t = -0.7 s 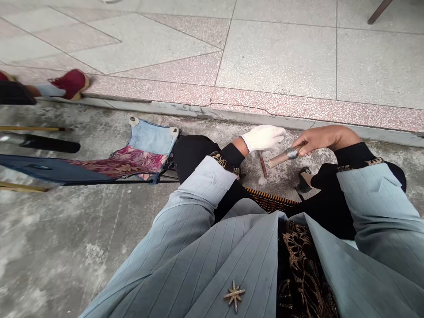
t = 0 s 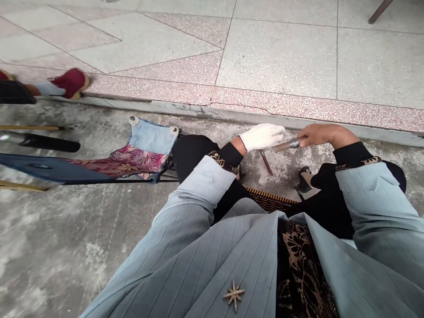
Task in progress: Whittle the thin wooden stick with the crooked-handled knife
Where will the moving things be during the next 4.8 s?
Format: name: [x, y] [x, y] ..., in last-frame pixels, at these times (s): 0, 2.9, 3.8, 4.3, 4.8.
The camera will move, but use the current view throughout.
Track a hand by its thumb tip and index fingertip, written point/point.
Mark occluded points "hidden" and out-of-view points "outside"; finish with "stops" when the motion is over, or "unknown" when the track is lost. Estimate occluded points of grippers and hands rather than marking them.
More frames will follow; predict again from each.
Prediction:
thin reddish-brown stick with wire wrap: [266, 163] hidden [273, 146] [282, 158] [273, 163]
thick crooked wooden handle with wire coil: [297, 142] [314, 121] [325, 104] [310, 103] [310, 122]
right hand: [298, 146]/[299, 145] [310, 130]/[304, 129] [325, 107]/[317, 106] [304, 107]/[306, 111] [305, 130]/[299, 128]

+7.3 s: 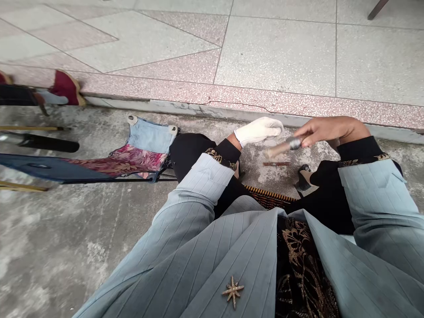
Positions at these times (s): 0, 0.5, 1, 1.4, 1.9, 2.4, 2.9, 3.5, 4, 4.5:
thin reddish-brown stick with wire wrap: [276, 163] [280, 153] [279, 150] [281, 157] [274, 146] [278, 154] [271, 143] [272, 155] [264, 154] [264, 152]
thick crooked wooden handle with wire coil: [299, 141] [303, 114] [317, 104] [307, 108] [318, 106] [300, 132] [307, 117] [315, 112] [304, 112] [319, 97]
left hand: [284, 134]/[281, 137] [289, 136]/[285, 142] [280, 126]/[279, 132] [289, 143]/[287, 147] [276, 124]/[278, 130] [283, 137]/[281, 140] [280, 128]/[280, 132] [281, 128]/[281, 133] [285, 143]/[282, 148] [281, 136]/[280, 141]
right hand: [295, 114]/[295, 113] [297, 119]/[301, 119] [316, 107]/[310, 110] [303, 114]/[305, 113] [314, 111]/[309, 113] [300, 138]/[303, 137] [301, 124]/[301, 126] [310, 122]/[307, 123] [298, 118]/[303, 119] [316, 98]/[314, 104]

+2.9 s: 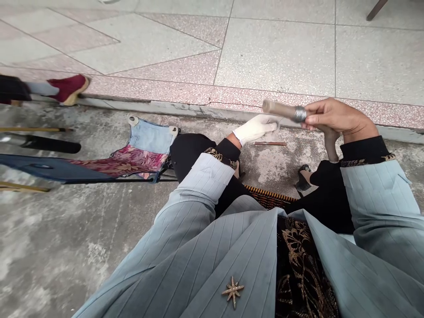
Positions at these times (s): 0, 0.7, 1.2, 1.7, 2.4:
thin reddish-brown stick with wire wrap: [271, 143] [272, 155] [264, 154] [264, 152] [265, 157]
thick crooked wooden handle with wire coil: [306, 117] [314, 111] [303, 112] [318, 96] [307, 141]
left hand: [280, 128]/[279, 132] [281, 128]/[280, 133] [284, 143]/[282, 148] [281, 136]/[280, 141] [279, 129]/[278, 134]
right hand: [300, 123]/[300, 126] [309, 121]/[306, 123] [297, 118]/[302, 119] [314, 97]/[313, 104] [306, 146]/[307, 144]

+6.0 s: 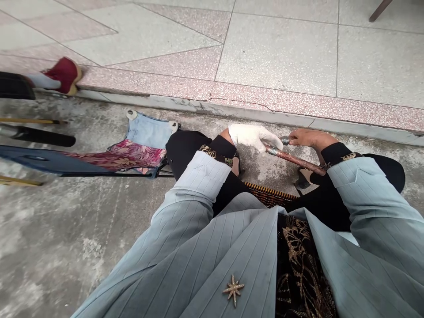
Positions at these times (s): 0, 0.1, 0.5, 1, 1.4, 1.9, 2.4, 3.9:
thin reddish-brown stick with wire wrap: [295, 160] [296, 161] [294, 159] [292, 147] [287, 138] [280, 117] [268, 115] [282, 104]
thick crooked wooden handle with wire coil: hidden [289, 141] [312, 108] [328, 99] [309, 123] [302, 120] [314, 105] [298, 112]
left hand: [262, 147]/[276, 140] [263, 150]/[279, 143] [266, 154]/[281, 142] [260, 140]/[274, 130] [254, 135]/[269, 124] [231, 78]/[224, 69] [277, 108]/[276, 105] [277, 116]/[280, 101]

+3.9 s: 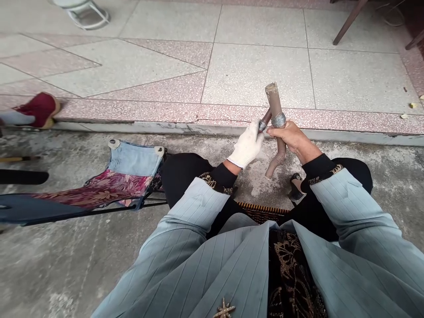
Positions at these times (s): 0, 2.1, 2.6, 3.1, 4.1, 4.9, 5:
thin reddish-brown stick with wire wrap: [264, 123] [256, 120] [259, 133] [262, 134] [263, 127] stops
thick crooked wooden handle with wire coil: [280, 130] [281, 128] [284, 123] stops
left hand: [261, 135]/[262, 120] [262, 129]/[259, 112] [265, 130]/[265, 117] [269, 138]/[266, 114] [269, 127]/[268, 119] [267, 125]/[265, 122] [267, 126]/[265, 123]
right hand: [266, 133]/[269, 130] [266, 128]/[268, 125] [270, 125]/[273, 121] stops

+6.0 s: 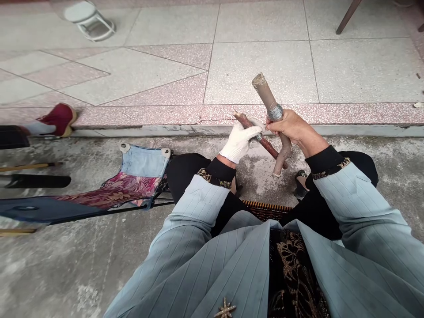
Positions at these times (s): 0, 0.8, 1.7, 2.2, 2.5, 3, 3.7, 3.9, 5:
thin reddish-brown stick with wire wrap: [261, 140] [261, 140] [266, 166] [266, 150] [258, 144] [258, 141] [258, 145] [258, 146] [242, 130]
thick crooked wooden handle with wire coil: [279, 123] [274, 132] [272, 130] [279, 121] [281, 119] [281, 118] [277, 123] [278, 123] [291, 134]
left hand: [263, 127]/[261, 129] [258, 124]/[254, 128] [264, 127]/[262, 134] [266, 126]/[271, 127] [267, 131]/[268, 125] [268, 129]/[267, 128] unknown
right hand: [265, 130]/[269, 123] [263, 140]/[264, 135] [259, 137]/[261, 133] [263, 126]/[269, 125] [267, 123]/[273, 121] [267, 122]/[271, 120] [267, 126]/[268, 122] [267, 127]/[269, 123] [281, 122]/[285, 128]

